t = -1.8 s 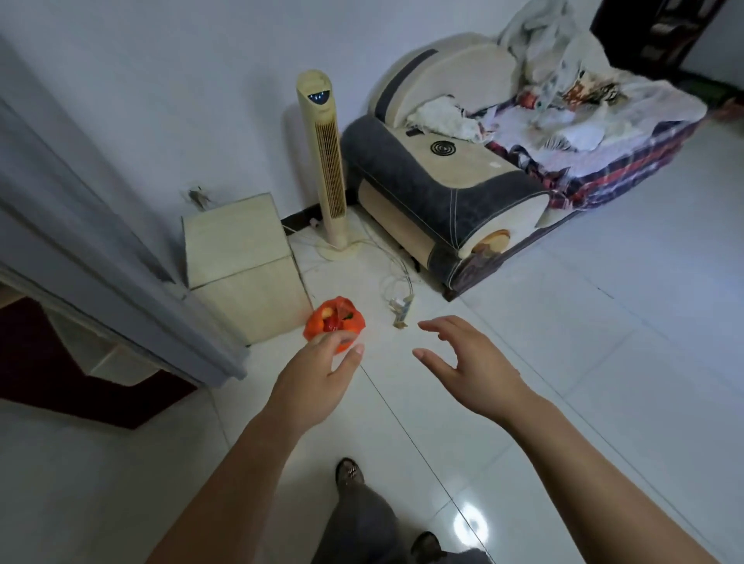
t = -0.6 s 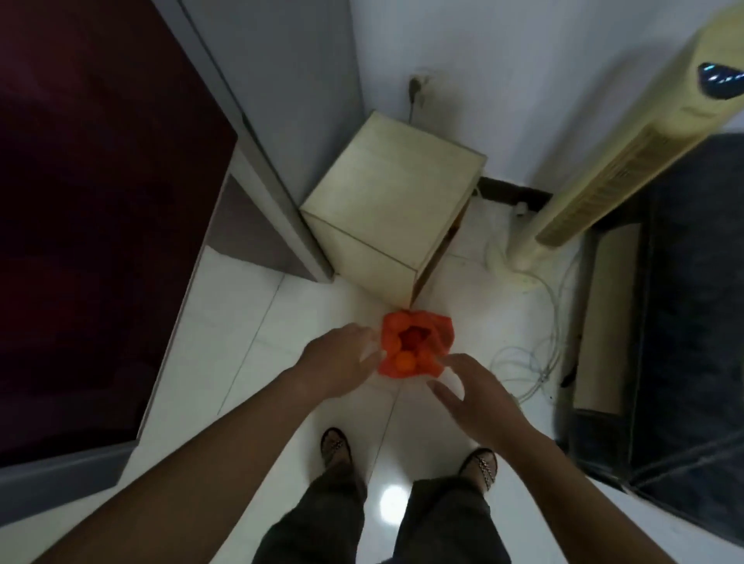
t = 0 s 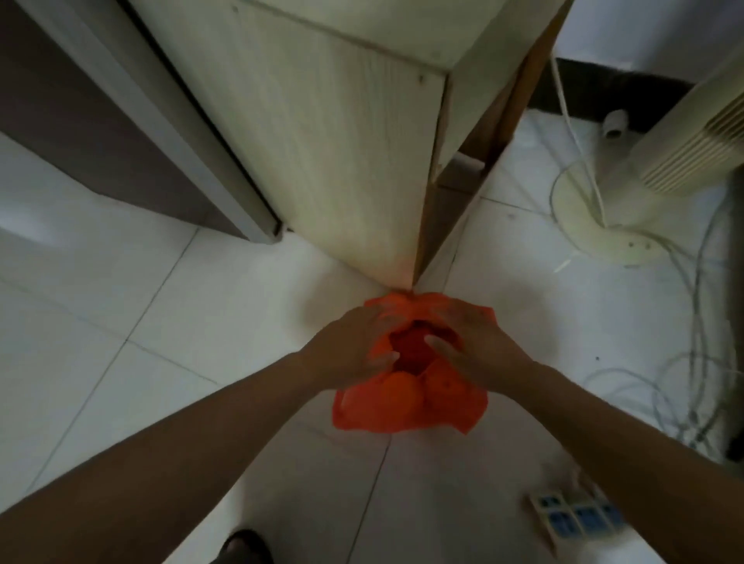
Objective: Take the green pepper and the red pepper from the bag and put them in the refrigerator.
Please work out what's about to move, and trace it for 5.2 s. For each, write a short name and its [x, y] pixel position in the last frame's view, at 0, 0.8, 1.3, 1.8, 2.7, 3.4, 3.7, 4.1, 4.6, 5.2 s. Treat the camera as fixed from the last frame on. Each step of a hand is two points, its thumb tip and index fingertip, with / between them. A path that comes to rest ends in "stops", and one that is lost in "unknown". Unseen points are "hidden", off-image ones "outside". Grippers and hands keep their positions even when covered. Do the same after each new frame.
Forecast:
red plastic bag: [413, 364] [404, 397] [405, 376] [410, 385] [416, 385] [414, 399] [416, 404] [411, 407] [412, 411] [424, 412]
left hand: [400, 353]/[406, 311] [396, 376]/[394, 331] [391, 336]/[386, 301] [405, 364]/[417, 324] [391, 353]/[387, 311] [411, 380]/[400, 321] [390, 361]/[393, 332] [371, 363]/[387, 347] [382, 342]/[396, 328] [409, 386]/[430, 360]
right hand: [421, 333]/[423, 304] [439, 356]/[433, 331] [436, 316]/[429, 304] [460, 390]/[450, 364] [444, 351]/[445, 330] [443, 338]/[441, 331] [441, 340]/[441, 328] [436, 356]/[426, 335] [431, 367]/[422, 352] [480, 403]/[474, 397]

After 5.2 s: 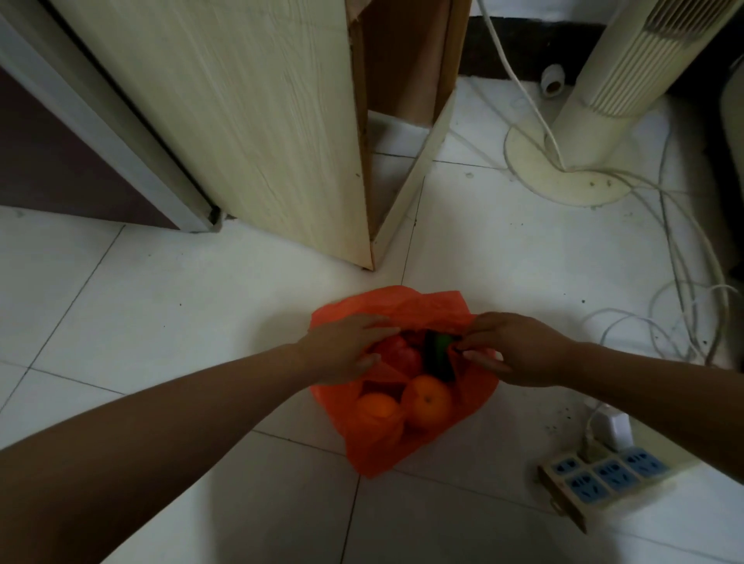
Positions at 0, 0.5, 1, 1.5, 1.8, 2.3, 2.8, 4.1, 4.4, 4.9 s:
green bell pepper: [438, 354] [438, 354] [449, 352] [454, 355] [446, 356] [442, 351] [440, 352] [392, 308] [366, 297] [351, 321]
left hand: [380, 353]/[402, 320] [400, 357]/[414, 322] [396, 349]/[406, 310] [387, 340]/[393, 302] [409, 325]/[410, 298] [398, 348]/[419, 325] [387, 347]/[391, 317] [400, 330]/[390, 285] [376, 315]/[365, 273] [353, 334]/[351, 295]
right hand: [465, 352]/[458, 354] [480, 328]/[483, 334] [449, 326]/[450, 322] [457, 385]/[446, 321] [460, 368]/[454, 330] [458, 359]/[440, 314] [436, 368]/[428, 315] [439, 322]/[432, 281] [449, 350]/[439, 319] [410, 341]/[392, 315]

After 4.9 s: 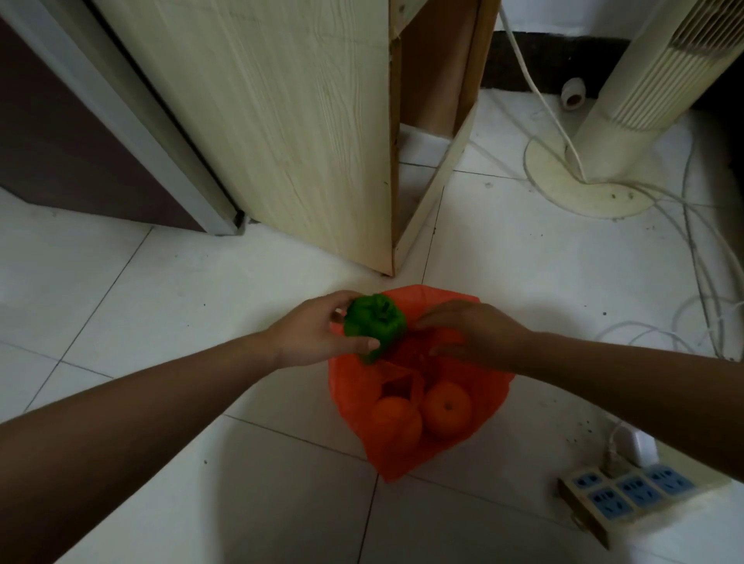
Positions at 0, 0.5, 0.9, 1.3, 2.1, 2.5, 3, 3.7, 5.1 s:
green bell pepper: [374, 326] [338, 337] [341, 333] [355, 305] [367, 301] [360, 261] hidden hidden hidden
red bell pepper: [421, 352] [412, 365] [412, 362] [427, 317] [425, 294] [449, 192] hidden hidden hidden
left hand: [378, 338]/[375, 299] [346, 349]/[340, 315] [348, 343]/[340, 312] [361, 313]/[352, 284] [371, 290]/[354, 279] [376, 236]/[341, 243] unknown
right hand: [432, 347]/[414, 321] [426, 373]/[402, 331] [429, 374]/[401, 326] [429, 343]/[426, 285] [412, 300]/[421, 270] [421, 283]/[440, 209] unknown

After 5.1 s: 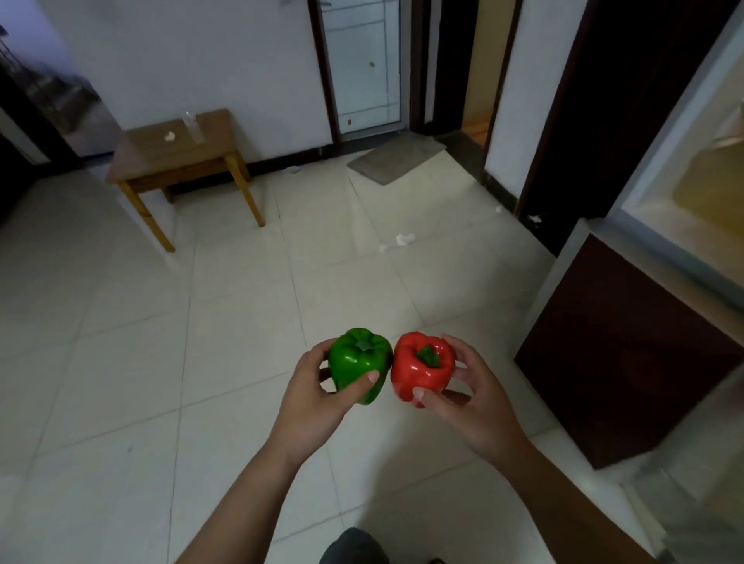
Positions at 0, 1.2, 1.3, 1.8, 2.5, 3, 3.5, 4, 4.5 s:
green bell pepper: [359, 363] [740, 90] outside outside outside outside outside outside outside
red bell pepper: [422, 366] outside outside outside outside outside outside outside outside
left hand: [375, 374]/[351, 339] [737, 101]/outside outside outside outside outside outside outside outside
right hand: [412, 396]/[435, 338] outside outside outside outside outside outside outside outside

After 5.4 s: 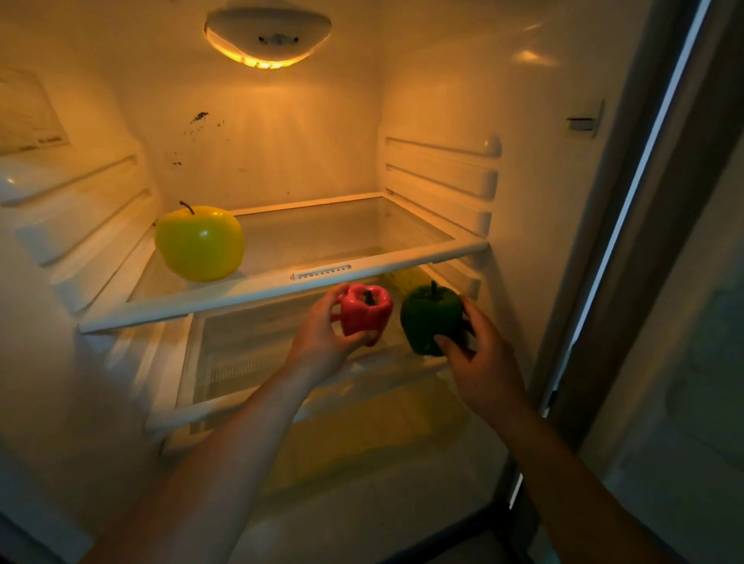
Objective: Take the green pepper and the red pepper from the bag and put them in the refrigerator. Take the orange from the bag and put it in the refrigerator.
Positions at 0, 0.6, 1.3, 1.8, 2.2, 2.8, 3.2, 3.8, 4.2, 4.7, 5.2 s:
green bell pepper: [432, 320] [396, 310] [399, 308] [398, 303] [399, 309] [399, 309] [399, 309] [399, 309] [399, 309] hidden hidden
red bell pepper: [365, 313] [340, 319] [345, 314] [347, 312] [347, 314] [347, 314] [347, 314] [347, 314] hidden hidden hidden
left hand: [375, 336]/[352, 284] [357, 340]/[328, 293] [345, 337]/[322, 291] [351, 339]/[332, 291] [348, 358]/[323, 305] [325, 521]/[313, 469] outside outside unknown
right hand: [436, 336]/[450, 293] [404, 322]/[420, 278] [400, 335]/[413, 287] [400, 330]/[416, 283] [404, 350]/[428, 303] [377, 508]/[382, 455] outside unknown

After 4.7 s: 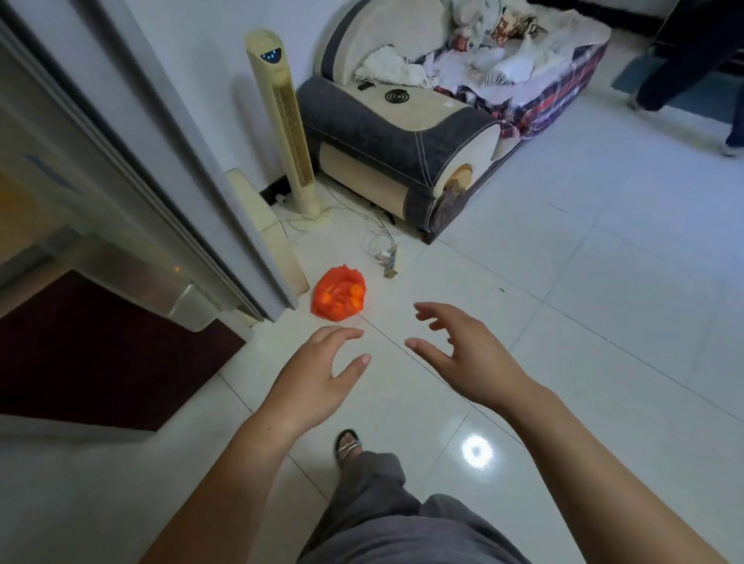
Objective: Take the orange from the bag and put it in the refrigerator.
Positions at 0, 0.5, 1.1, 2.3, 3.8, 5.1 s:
red plastic bag: [338, 293] [338, 293] [338, 293] [346, 296] [357, 295] [357, 290]
orange: hidden hidden hidden [331, 298] [346, 296] [337, 284]
left hand: [366, 354]/[364, 329] [440, 212]/[436, 204] [341, 148]/[331, 164] [329, 293]/[320, 294] [345, 293]/[332, 289] [340, 285]/[325, 286]
right hand: [406, 338]/[411, 301] [473, 196]/[475, 186] [366, 149]/[358, 148] [330, 287]/[322, 287] [349, 287]/[337, 286] [345, 285]/[328, 280]

